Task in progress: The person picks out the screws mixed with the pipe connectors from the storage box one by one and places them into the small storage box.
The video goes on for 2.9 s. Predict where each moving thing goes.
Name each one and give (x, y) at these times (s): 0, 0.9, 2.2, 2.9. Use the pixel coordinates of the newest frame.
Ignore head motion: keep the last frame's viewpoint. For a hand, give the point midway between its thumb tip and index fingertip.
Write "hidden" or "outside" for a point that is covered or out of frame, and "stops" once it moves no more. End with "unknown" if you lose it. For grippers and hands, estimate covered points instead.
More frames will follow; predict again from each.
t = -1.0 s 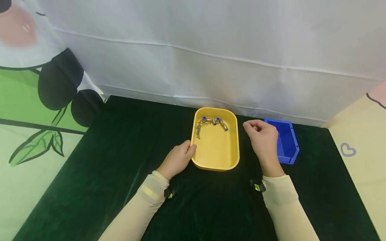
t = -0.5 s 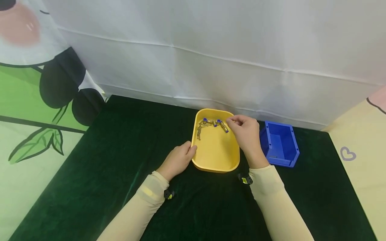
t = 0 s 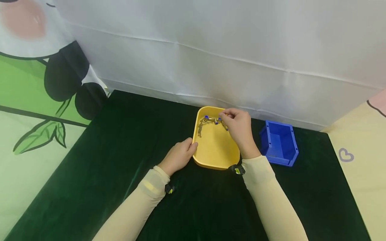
right hand: (214, 115) (202, 113) (195, 134) (197, 133)

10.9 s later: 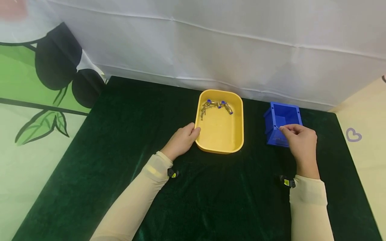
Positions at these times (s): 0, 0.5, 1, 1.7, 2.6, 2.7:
right hand: (275, 127) (267, 123) (260, 117) (244, 108) (224, 97) (221, 97)

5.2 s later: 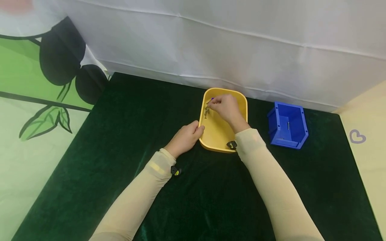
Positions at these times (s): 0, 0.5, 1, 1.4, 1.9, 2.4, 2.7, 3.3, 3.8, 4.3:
small silver screw: hidden hidden hidden hidden hidden hidden (208, 103) (216, 102) (220, 99) (222, 99)
right hand: (203, 106) (201, 112) (201, 113) (203, 114) (203, 114) (203, 112) (206, 106) (212, 104) (216, 100) (218, 99)

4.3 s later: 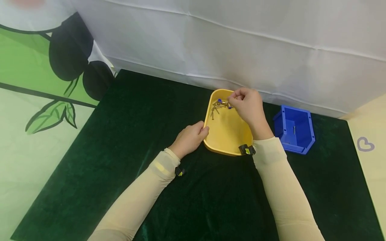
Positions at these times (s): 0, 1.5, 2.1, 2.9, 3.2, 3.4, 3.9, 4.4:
small silver screw: (228, 100) (237, 107) (242, 109) (255, 114) hidden hidden hidden hidden
right hand: (225, 100) (234, 107) (238, 110) (251, 115) (261, 117) (266, 119) (276, 124) (284, 127)

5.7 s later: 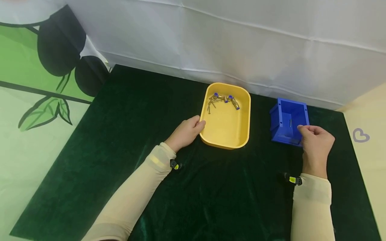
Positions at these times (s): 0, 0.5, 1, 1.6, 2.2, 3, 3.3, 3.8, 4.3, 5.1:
right hand: (294, 125) (294, 125) (294, 124) (285, 117) (264, 105) (241, 92) (238, 86) (229, 83) (224, 84) (215, 89)

